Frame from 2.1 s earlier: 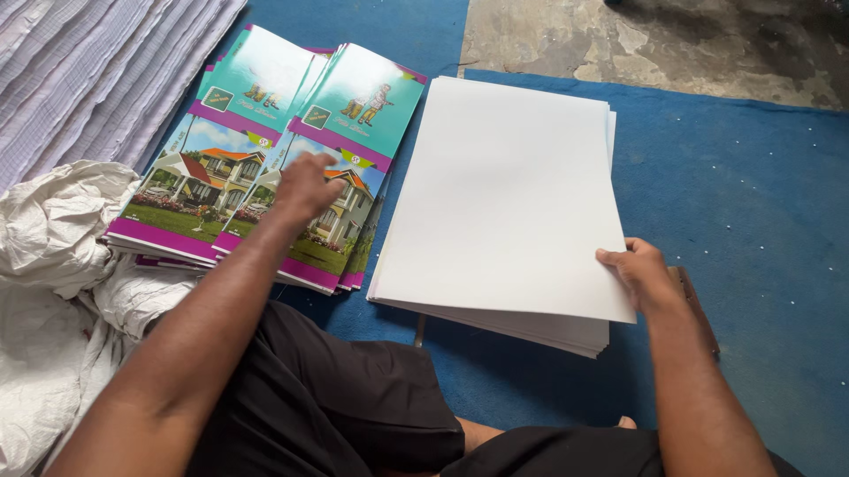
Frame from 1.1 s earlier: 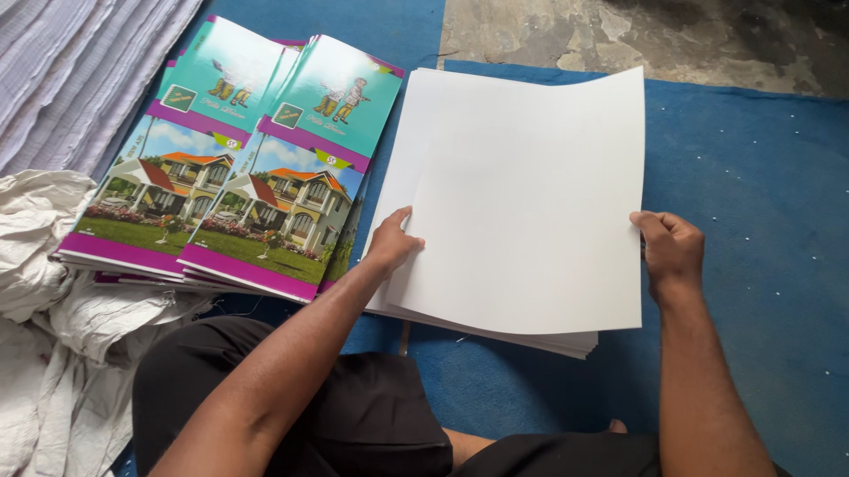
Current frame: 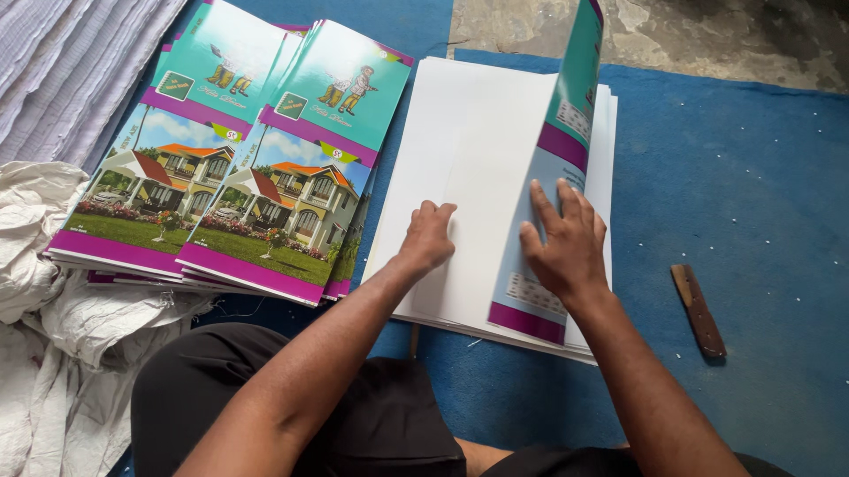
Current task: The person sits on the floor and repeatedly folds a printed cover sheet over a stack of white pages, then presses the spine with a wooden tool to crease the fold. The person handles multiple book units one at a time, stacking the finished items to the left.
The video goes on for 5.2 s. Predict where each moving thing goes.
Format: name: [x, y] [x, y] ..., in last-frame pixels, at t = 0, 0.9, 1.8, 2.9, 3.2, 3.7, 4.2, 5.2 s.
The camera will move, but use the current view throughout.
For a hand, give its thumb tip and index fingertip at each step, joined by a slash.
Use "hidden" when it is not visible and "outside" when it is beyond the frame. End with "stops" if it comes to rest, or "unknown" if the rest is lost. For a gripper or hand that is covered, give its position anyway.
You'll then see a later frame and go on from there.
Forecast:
printed notebook cover sheet: [544, 199] [509, 178] [507, 185] [505, 188] [504, 186] [506, 183] [503, 182] [506, 176]
left hand: [442, 242]/[451, 207] [463, 203]/[459, 212] [437, 215]/[431, 200] [449, 217]/[458, 207] [469, 237]/[466, 217] [485, 236]/[484, 202] [486, 235]/[481, 205] [490, 249]/[485, 200]
right hand: [525, 227]/[537, 185] [500, 186]/[523, 149] [489, 203]/[514, 168] [483, 205]/[508, 174] [503, 192]/[523, 158] [504, 203]/[530, 175] [504, 203]/[529, 174] [672, 295]/[694, 285]

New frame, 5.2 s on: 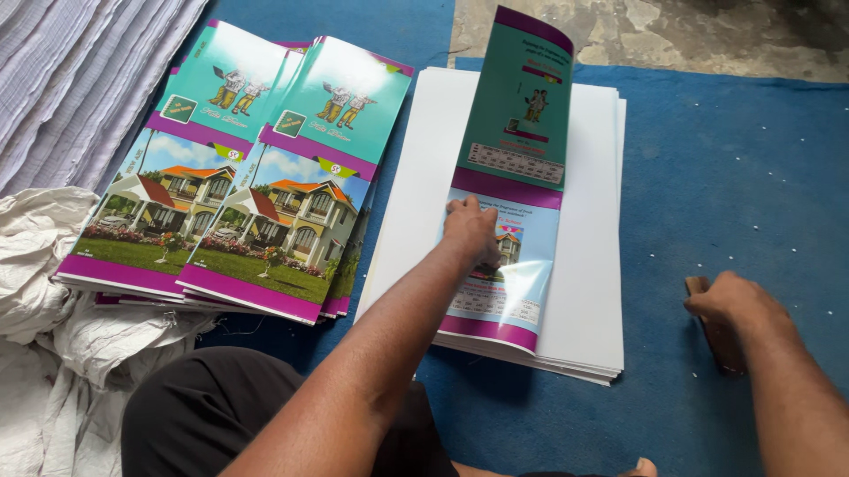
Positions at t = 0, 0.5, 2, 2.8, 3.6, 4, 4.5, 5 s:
brown wooden creasing tool: [715, 326] [656, 257] [574, 152] [584, 108] [582, 123] [575, 159] [568, 206] [564, 246]
left hand: [493, 266]/[488, 214] [493, 267]/[486, 217] [494, 264]/[501, 203] [492, 262]/[498, 203] [494, 257]/[498, 199] [497, 257]/[502, 197] [498, 260]/[496, 201] [501, 256]/[494, 199]
right hand: [691, 309]/[715, 298] [635, 255]/[635, 240] [565, 162]/[560, 143] [573, 113]/[580, 99] [567, 131]/[570, 110] [559, 165]/[560, 143] [552, 209]/[549, 186] [550, 249]/[540, 232]

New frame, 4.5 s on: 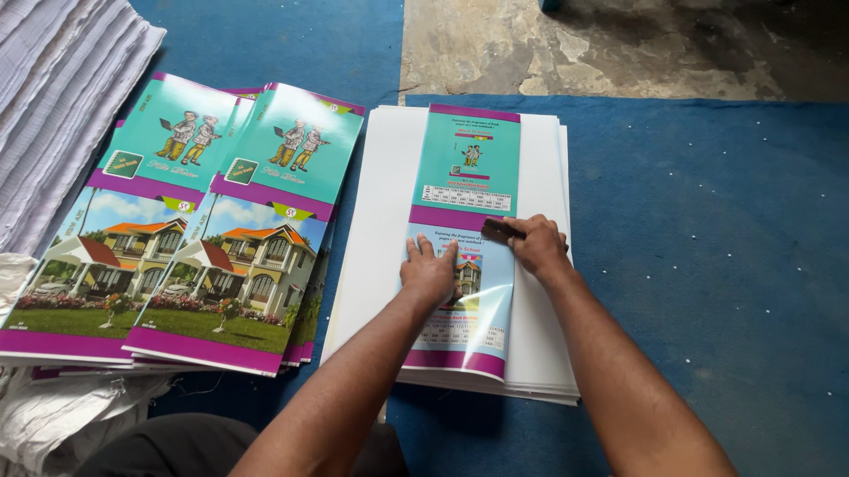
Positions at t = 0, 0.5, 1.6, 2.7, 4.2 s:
brown wooden creasing tool: [523, 240] [521, 280] [519, 361] [664, 349] [671, 353]
printed notebook cover sheet: [462, 223] [464, 220] [462, 224] [455, 233] [273, 201]
left hand: [461, 296]/[455, 238] [464, 292]/[454, 237] [460, 291]/[450, 238] [499, 319]/[475, 264] [209, 244]/[216, 216]
right hand: [510, 242]/[505, 221] [510, 283]/[499, 266] [517, 365]/[499, 358] [607, 311]/[620, 287] [551, 305]/[576, 306]

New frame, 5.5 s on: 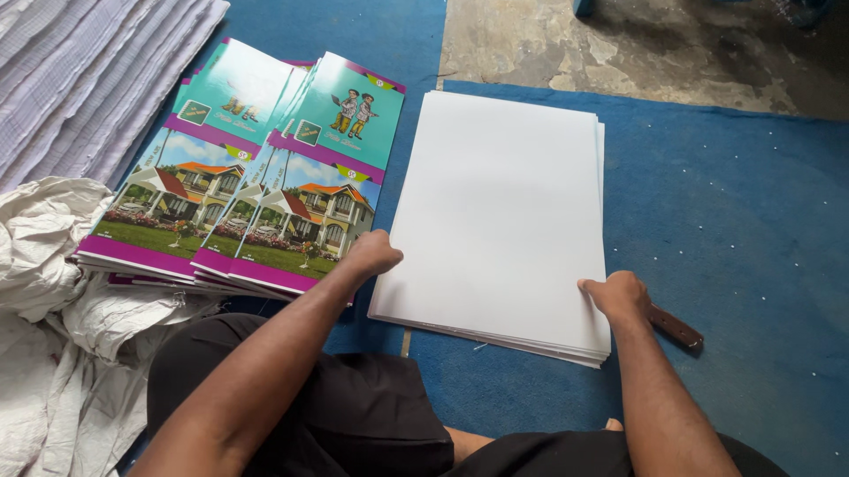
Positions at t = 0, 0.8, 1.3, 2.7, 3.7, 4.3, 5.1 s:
printed notebook cover sheet: [499, 215] [505, 213] [522, 221] [481, 182] [481, 195] stops
left hand: [396, 253]/[382, 250] [394, 239]/[384, 225] [415, 246]/[407, 233] [437, 229]/[433, 233] [417, 232]/[413, 221] [418, 232]/[415, 222] [448, 266]/[449, 225]
right hand: [580, 285]/[602, 292] [610, 253]/[611, 247] [620, 261]/[628, 248] [454, 235]/[450, 212] [469, 224]/[494, 194] [468, 227]/[493, 196] [468, 230]/[490, 204]

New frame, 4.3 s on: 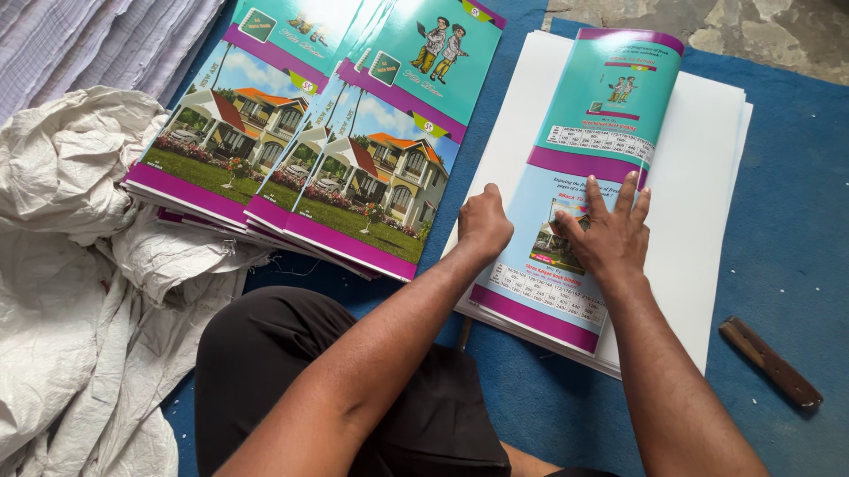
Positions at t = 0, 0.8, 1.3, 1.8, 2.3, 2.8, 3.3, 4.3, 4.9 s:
brown wooden creasing tool: [771, 363] [771, 363] [771, 363] [770, 359] [773, 309] [656, 243] [653, 202] [663, 125] [666, 98]
left hand: [496, 216]/[493, 203] [526, 262]/[533, 212] [524, 262]/[554, 219] [522, 261]/[553, 214] [522, 261]/[552, 215] [525, 257]/[557, 213] [531, 241]/[556, 206] [537, 234]/[553, 205] [528, 232]/[544, 202]
right hand: [556, 217]/[591, 181] [554, 220]/[584, 189] [603, 234]/[620, 200] [762, 354]/[760, 324] [755, 311]/[755, 296] [642, 251]/[624, 220] [643, 215]/[627, 186] [656, 135]/[658, 106] [662, 105]/[670, 81]

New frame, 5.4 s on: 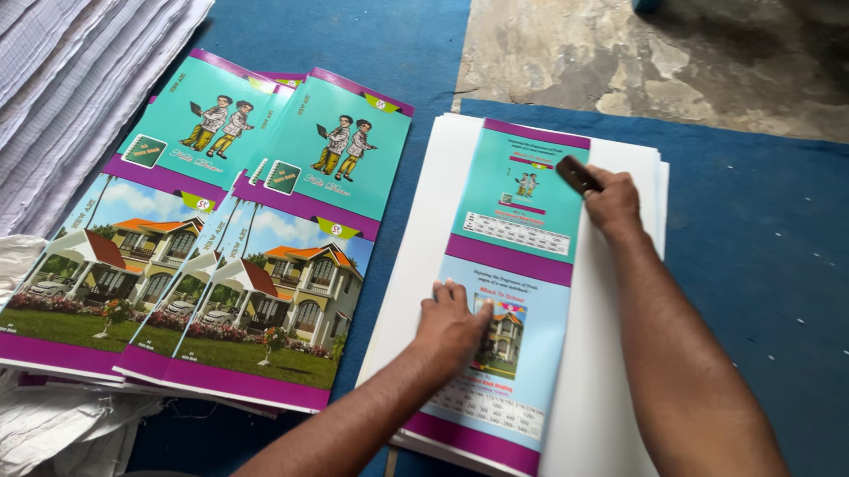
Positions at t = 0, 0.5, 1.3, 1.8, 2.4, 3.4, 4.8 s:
brown wooden creasing tool: [594, 189] [593, 252] [581, 367] [585, 453] outside outside outside
printed notebook cover sheet: [508, 264] [514, 263] [513, 264] [517, 267] [520, 275] [486, 274] [327, 227]
left hand: [470, 330]/[488, 297] [471, 332]/[498, 296] [486, 320]/[497, 297] [465, 344]/[501, 297] [481, 349]/[489, 327] [516, 387]/[491, 325] [234, 256]/[238, 260]
right hand: [588, 193]/[588, 166] [583, 248]/[578, 219] [576, 357]/[555, 324] [581, 429]/[548, 399] [617, 455]/[590, 412] [674, 382]/[702, 361] [623, 403]/[672, 401]

